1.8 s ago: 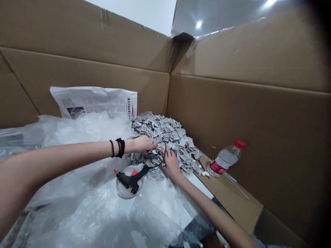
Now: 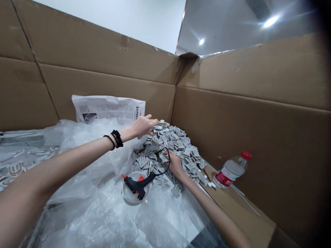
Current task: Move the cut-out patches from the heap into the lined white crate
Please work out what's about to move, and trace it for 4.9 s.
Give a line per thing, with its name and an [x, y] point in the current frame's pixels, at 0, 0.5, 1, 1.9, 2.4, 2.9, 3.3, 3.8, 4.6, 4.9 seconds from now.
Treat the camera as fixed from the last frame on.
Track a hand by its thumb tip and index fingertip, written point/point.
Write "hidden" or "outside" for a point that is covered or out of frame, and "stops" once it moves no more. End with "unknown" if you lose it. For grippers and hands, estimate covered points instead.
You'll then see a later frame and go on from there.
bunch of white cut-out patches: [156, 126] [143, 112] [118, 104] outside outside outside hidden hidden hidden hidden
bunch of white cut-out patches: [167, 156] [174, 146] [157, 124] outside outside [15, 185] hidden hidden hidden hidden
left hand: [153, 133]/[154, 124] [142, 109]/[142, 115] [115, 99]/[119, 105] outside unknown
right hand: [168, 161]/[163, 155] [175, 150]/[172, 148] [156, 122]/[159, 119] outside outside/[9, 194] [20, 180]/[22, 177] outside outside outside outside

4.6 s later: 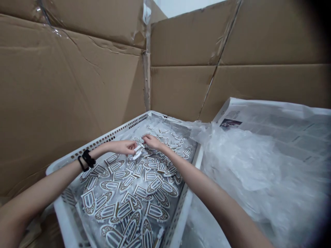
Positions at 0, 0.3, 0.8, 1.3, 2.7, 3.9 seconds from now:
left hand: [136, 155]/[135, 152] [139, 137]/[138, 138] [135, 131]/[136, 136] [134, 130]/[136, 136] [140, 135]/[137, 141] [140, 140]/[141, 139]
right hand: [143, 138]/[141, 141] [136, 131]/[137, 138] [139, 135]/[138, 133] [139, 134]/[141, 133] unknown

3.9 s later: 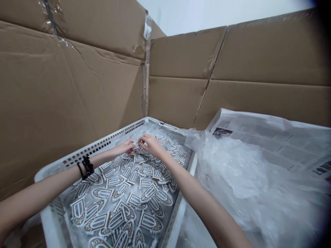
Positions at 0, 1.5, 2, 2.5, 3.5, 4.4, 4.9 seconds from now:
single arch-shaped patch: [137, 147] [136, 140] [138, 142] [137, 143] [138, 141] [137, 140] [151, 153]
left hand: [137, 146]/[137, 145] [134, 146]/[135, 141] [138, 148]/[141, 143] [140, 147]/[139, 148] [141, 149]/[143, 141] [138, 145]/[133, 148] unknown
right hand: [140, 144]/[138, 144] [141, 138]/[140, 143] [141, 138]/[141, 142] [139, 139]/[141, 144] [140, 136]/[142, 140] [141, 138]/[140, 139] [219, 200]/[201, 190]

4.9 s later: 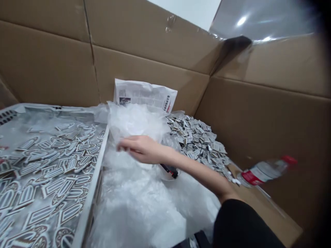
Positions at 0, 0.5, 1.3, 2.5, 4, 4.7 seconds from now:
black and orange hot glue gun: [170, 169] [170, 170] [178, 132] [184, 139] [176, 140] [175, 141]
single arch-shaped patch: [32, 154] [73, 157] [117, 122] [154, 133] [152, 135] [151, 136]
right hand: [115, 151]/[103, 153] [180, 172]/[169, 168] [191, 132]/[167, 141] [193, 134]/[177, 143] [179, 137]/[172, 145] [178, 136]/[172, 145]

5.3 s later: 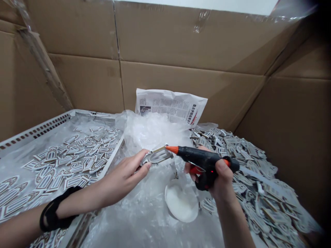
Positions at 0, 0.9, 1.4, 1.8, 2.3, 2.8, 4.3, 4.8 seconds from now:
black and orange hot glue gun: [202, 161] [191, 157] [191, 162] [191, 163] [187, 172] [190, 170] [194, 171] [186, 171]
single arch-shaped patch: [158, 155] [163, 165] [162, 166] [162, 167] [160, 168] [162, 170] [162, 165] [157, 167]
left hand: [152, 163]/[153, 166] [159, 169]/[163, 166] [158, 170]/[157, 174] [159, 169]/[157, 174] [155, 170]/[153, 172] [160, 176]/[159, 172] [159, 167]/[156, 151] [154, 161]/[157, 155]
right hand: [215, 157]/[192, 162] [174, 160]/[182, 158] [174, 162]/[184, 161] [174, 163]/[184, 162] [172, 169]/[185, 168] [175, 167]/[187, 167] [176, 168]/[189, 166] [170, 167]/[182, 165]

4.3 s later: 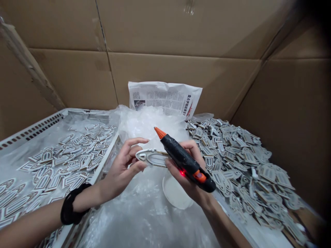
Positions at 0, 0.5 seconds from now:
black and orange hot glue gun: [184, 161] [177, 162]

